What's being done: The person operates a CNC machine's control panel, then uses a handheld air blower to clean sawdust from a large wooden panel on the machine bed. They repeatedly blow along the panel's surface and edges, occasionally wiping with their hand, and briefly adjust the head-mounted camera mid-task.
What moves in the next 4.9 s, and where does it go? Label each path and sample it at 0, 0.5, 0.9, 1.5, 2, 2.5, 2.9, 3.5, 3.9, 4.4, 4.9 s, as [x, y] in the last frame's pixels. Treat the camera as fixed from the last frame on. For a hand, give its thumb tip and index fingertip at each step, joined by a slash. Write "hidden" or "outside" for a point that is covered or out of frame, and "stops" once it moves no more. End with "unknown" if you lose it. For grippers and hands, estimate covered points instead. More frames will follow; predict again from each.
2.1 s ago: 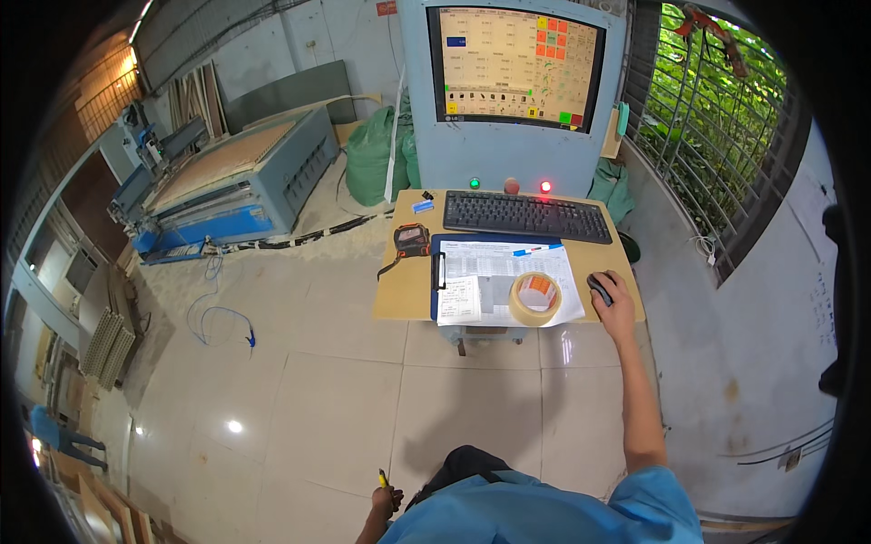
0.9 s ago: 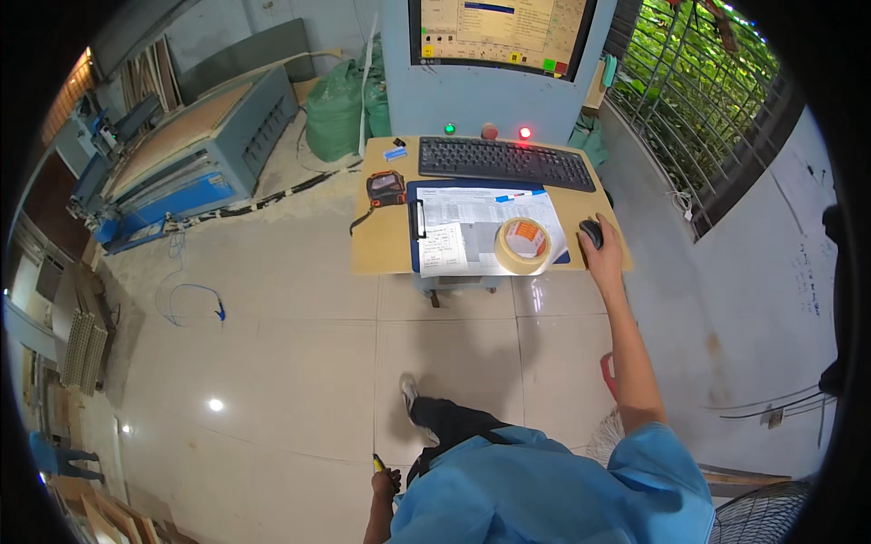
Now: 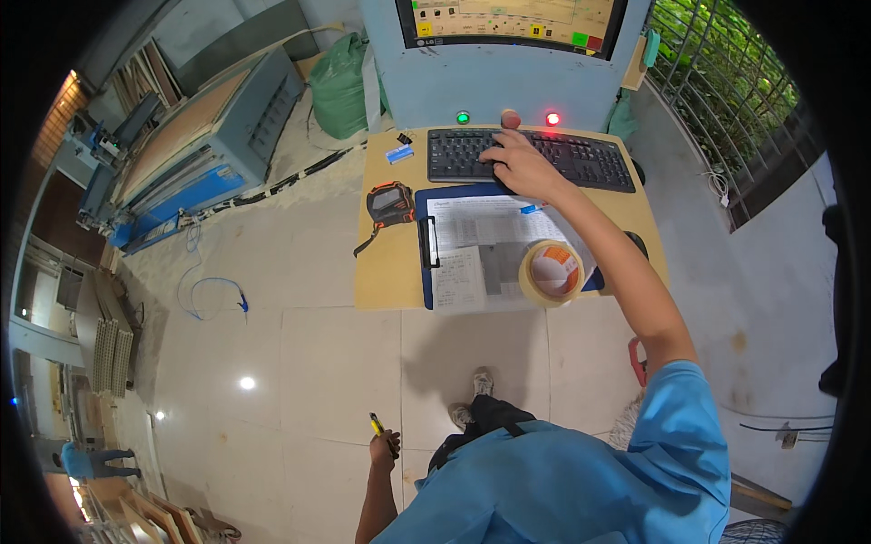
yellow utility knife: [377, 427] [385, 445] [385, 401] [391, 402] [395, 392] [395, 402] [396, 401] [399, 403] [398, 409] [398, 408] [389, 404]
left hand: [389, 432]/[391, 433] [397, 447]/[397, 450] [397, 408]/[400, 411] [401, 408]/[403, 413] [405, 400]/[407, 406] [404, 409]/[407, 414] [406, 409]/[409, 414] [408, 411]/[409, 416] [407, 415]/[409, 420] [409, 414]/[410, 418] [399, 412]/[403, 418]
right hand: [501, 167]/[486, 157] [589, 193]/[593, 162] [619, 256]/[629, 223] [620, 257]/[631, 232] [621, 256]/[634, 232] [621, 254]/[629, 231] [621, 253]/[627, 232] [621, 255]/[627, 234] [623, 257]/[628, 236] [623, 255]/[631, 233] [623, 251]/[639, 225]

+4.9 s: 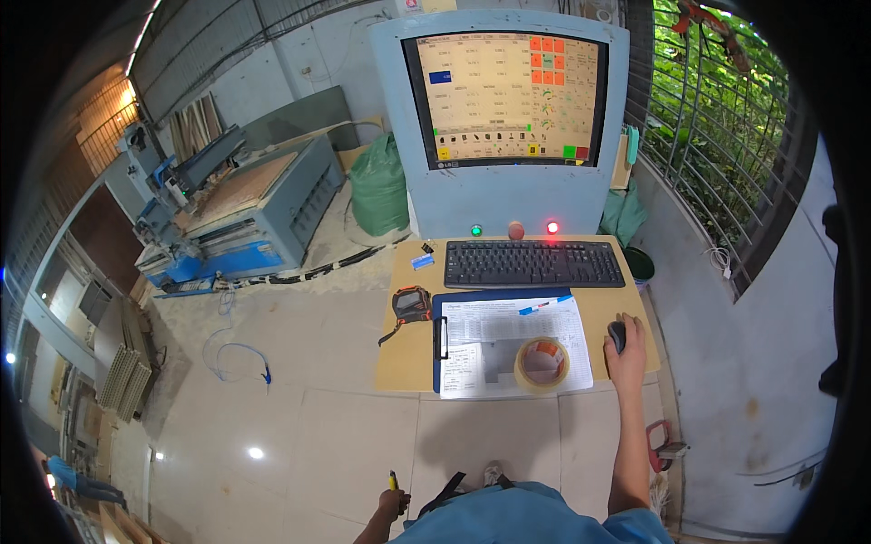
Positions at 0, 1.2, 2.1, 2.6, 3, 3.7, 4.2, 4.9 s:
yellow utility knife: [395, 483] [359, 405] [373, 340] [374, 341] [369, 345] [357, 350] [350, 351] [347, 351]
left hand: [404, 492]/[407, 497] [371, 411]/[373, 411] [390, 342]/[383, 353] [392, 342]/[388, 354] [388, 342]/[385, 355] [376, 349]/[373, 360] [372, 349]/[369, 363] [369, 348]/[364, 363]

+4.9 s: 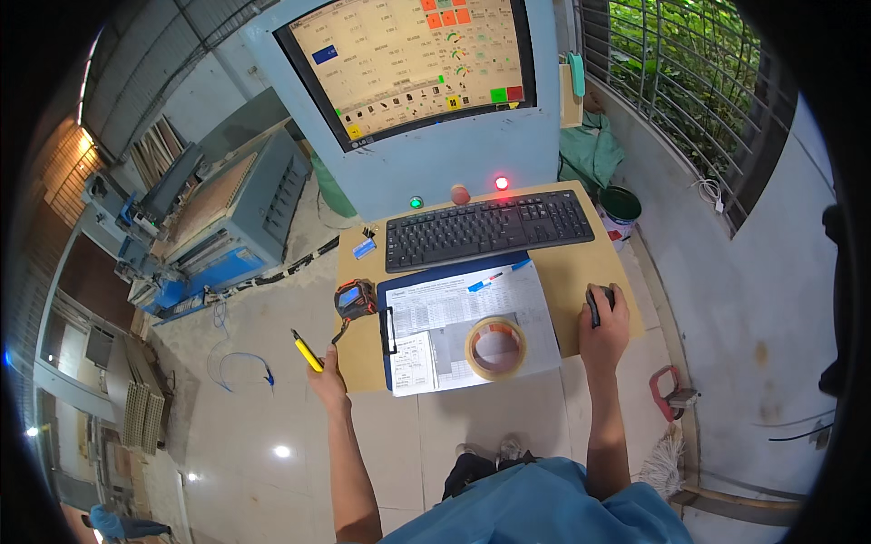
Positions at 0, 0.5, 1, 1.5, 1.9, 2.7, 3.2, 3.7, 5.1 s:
right hand: [590, 309]/[596, 287] [590, 309]/[596, 288] [591, 310]/[597, 288] [592, 309]/[597, 288] [593, 310]/[598, 288] [596, 303]/[600, 283] [596, 302]/[599, 283] [596, 302]/[600, 283] [588, 228]/[579, 213]

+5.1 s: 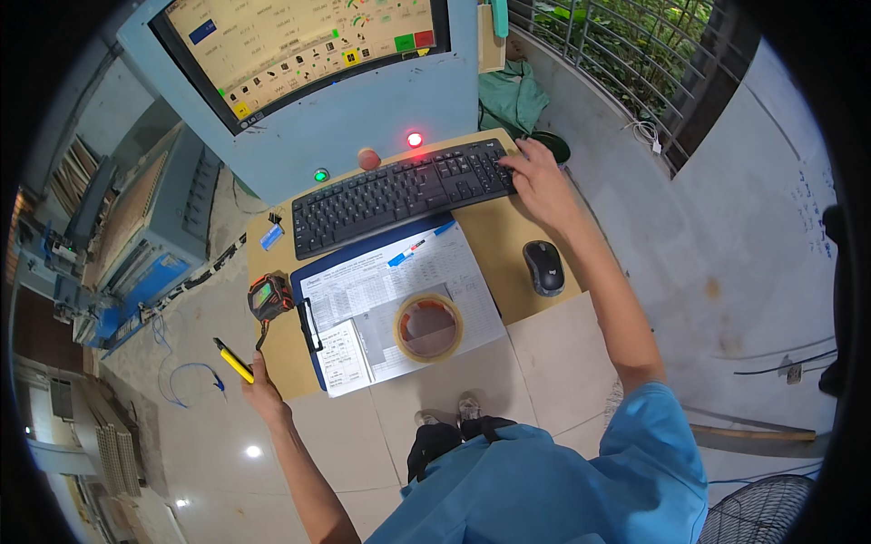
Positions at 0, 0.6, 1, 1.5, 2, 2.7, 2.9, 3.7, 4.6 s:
yellow utility knife: [235, 363] [236, 363] [236, 363] [240, 361] [240, 359] [240, 360] [241, 360] [256, 350] [358, 507]
left hand: [255, 353]/[265, 366] [255, 354]/[264, 368] [255, 354]/[264, 367] [260, 352]/[266, 368] [258, 350]/[264, 364] [258, 350]/[265, 362] [260, 349]/[267, 363] [270, 343]/[278, 354] [357, 498]/[360, 499]
right hand: [519, 177]/[506, 162] [513, 176]/[503, 164] [527, 168]/[515, 150] [544, 194]/[541, 174] [529, 266]/[533, 240] [528, 266]/[531, 243] [528, 265]/[533, 242] [551, 241]/[568, 225] [547, 246]/[565, 229]

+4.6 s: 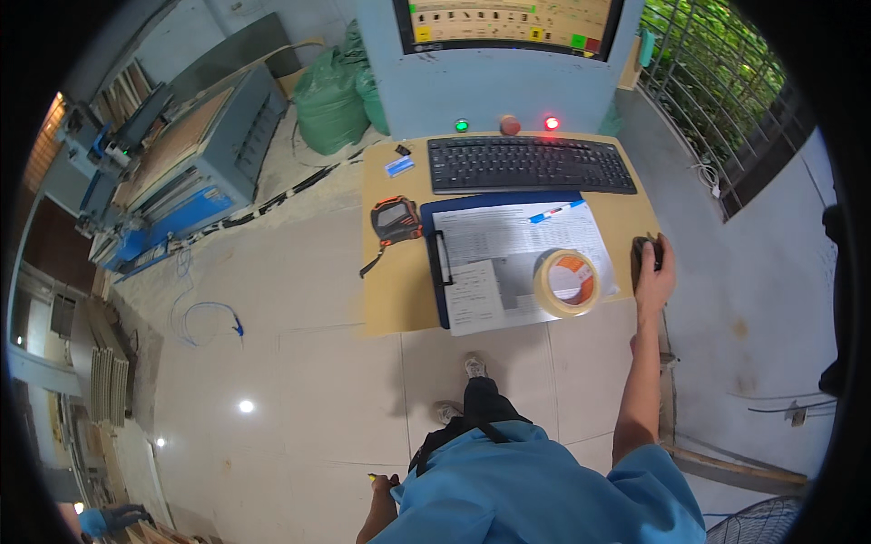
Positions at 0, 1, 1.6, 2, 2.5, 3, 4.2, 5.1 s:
yellow utility knife: [376, 479] [379, 441] [379, 433] [372, 398] [353, 394] [346, 377] [443, 193] hidden
left hand: [378, 469]/[380, 470] [383, 440]/[386, 445] [383, 432]/[386, 436] [374, 399]/[378, 397] [359, 398]/[361, 392] [349, 386]/[359, 373] [299, 399]/[306, 404] [224, 334]/[231, 336]
right hand: [649, 245]/[660, 236] [655, 243]/[662, 236] [657, 243]/[664, 237] [679, 256]/[687, 250] [487, 363]/[486, 361] [363, 397]/[361, 393] [467, 205]/[469, 188] [183, 286]/[183, 283]

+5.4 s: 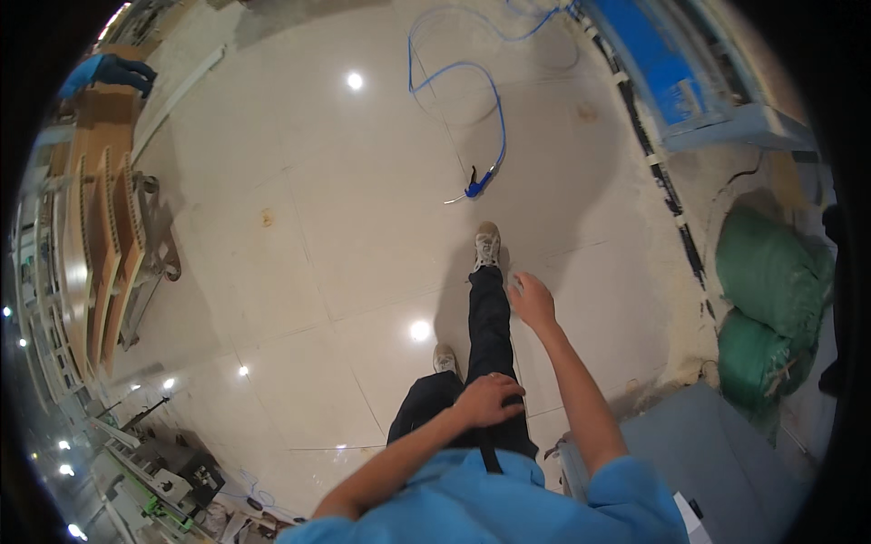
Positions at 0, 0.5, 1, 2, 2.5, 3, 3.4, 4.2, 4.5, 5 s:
blue air blow gun with hose: [474, 188] [478, 199] [558, 143] [770, 138] [756, 97] [734, 50] outside outside [747, 71] [732, 53]
left hand: [519, 407]/[520, 393] [541, 314]/[549, 298] [536, 295]/[530, 293] [603, 97]/[594, 104] [506, 82]/[503, 95] [520, 72]/[518, 83] [488, 49]/[485, 63] [548, 30]/[545, 44] [544, 24]/[541, 37] [527, 68]/[525, 79]
right hand: [512, 286]/[517, 274] [489, 190]/[485, 187] [558, 147]/[553, 155] [771, 149]/[762, 128] [760, 108]/[748, 98] [738, 58]/[726, 49] outside outside [747, 75]/[736, 76] [736, 60]/[725, 60]

